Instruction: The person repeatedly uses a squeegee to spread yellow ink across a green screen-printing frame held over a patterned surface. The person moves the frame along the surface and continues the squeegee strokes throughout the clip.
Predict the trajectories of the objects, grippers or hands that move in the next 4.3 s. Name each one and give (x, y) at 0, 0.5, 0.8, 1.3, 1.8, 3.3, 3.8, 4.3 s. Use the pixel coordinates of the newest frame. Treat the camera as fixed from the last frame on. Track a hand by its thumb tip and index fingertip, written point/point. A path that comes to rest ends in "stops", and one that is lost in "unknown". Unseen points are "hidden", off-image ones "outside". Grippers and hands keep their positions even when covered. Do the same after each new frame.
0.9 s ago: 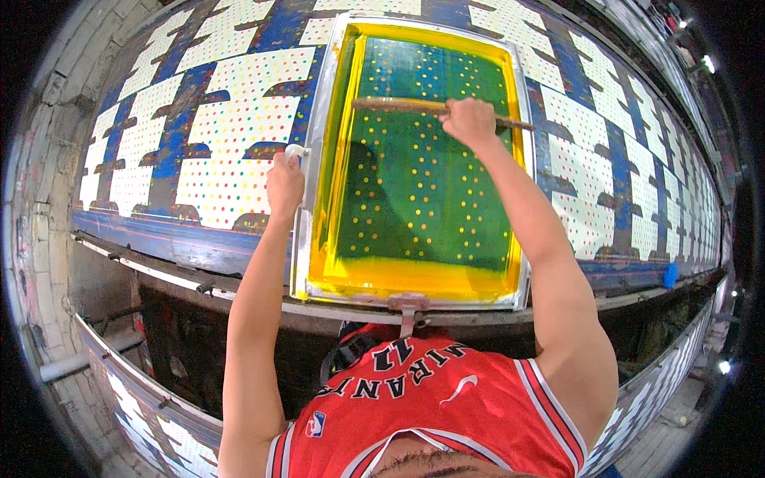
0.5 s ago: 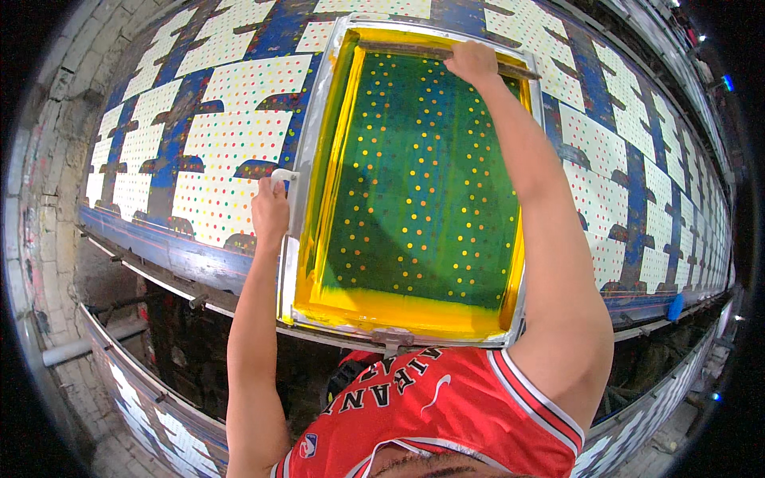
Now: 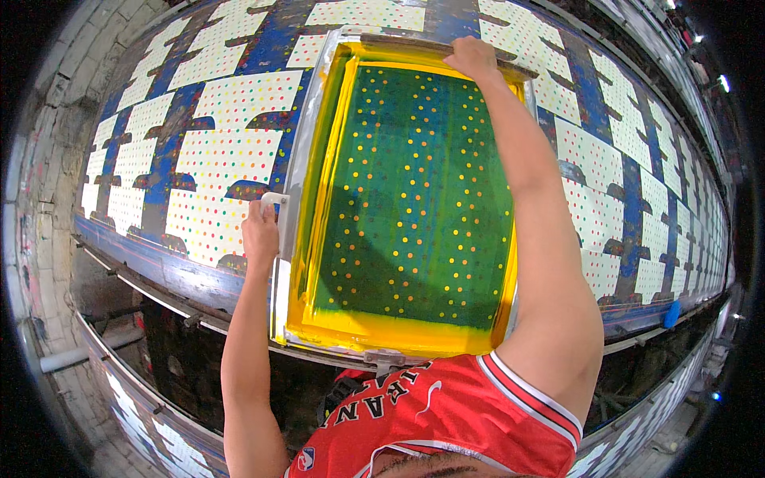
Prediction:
wooden squeegee: (452, 53) (447, 96) (434, 177) (402, 334) (399, 355) (395, 327) (409, 336) (529, 330)
green screen-printing frame with metal border: (416, 185) (414, 192) (415, 195) (423, 204) (427, 199) (433, 214) (459, 223) (573, 229)
left hand: (268, 204)/(263, 204) (271, 200)/(265, 200) (275, 191)/(269, 192) (279, 181)/(274, 179) (279, 175)/(273, 172) (263, 180)/(263, 185) (247, 157)/(248, 166) (382, 165)/(380, 174)
right hand: (450, 58)/(458, 51) (452, 103)/(458, 94) (444, 188)/(449, 178) (413, 345)/(417, 334) (381, 374)/(410, 340) (524, 307)/(527, 299) (554, 312)/(549, 311) (623, 298)/(619, 297)

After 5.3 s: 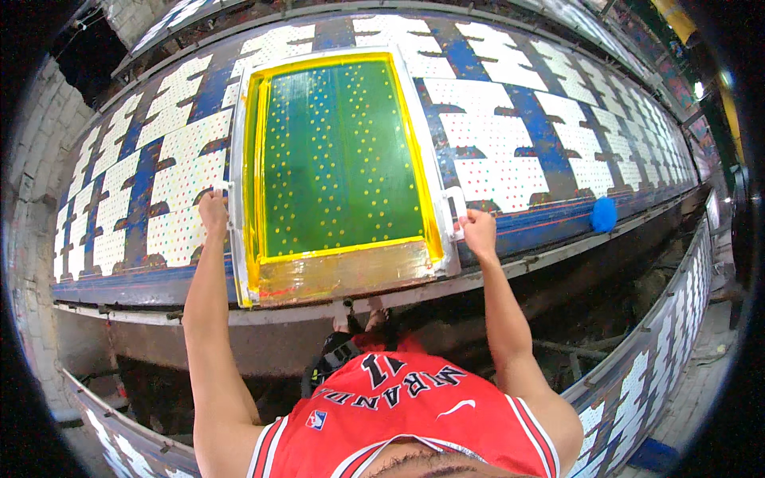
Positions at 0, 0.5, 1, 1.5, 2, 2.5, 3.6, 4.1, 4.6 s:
wooden squeegee: (347, 270) (349, 271) (344, 272) (344, 256) (351, 271) (343, 141) (333, 70) (339, 149) (354, 264)
left hand: (218, 189)/(221, 196) (225, 190)/(225, 198) (232, 188)/(229, 193) (233, 185)/(232, 190) (235, 188)/(233, 194) (229, 196)/(230, 205) (225, 204)/(228, 213) (228, 194)/(229, 203) (233, 187)/(233, 195)
right hand: (462, 220)/(459, 219) (461, 213)/(465, 206) (385, 297)/(367, 278) (355, 262)/(354, 247) (362, 278)/(363, 265) (350, 148)/(357, 142) (337, 70)/(340, 67) (350, 148)/(354, 144) (364, 272)/(367, 261)

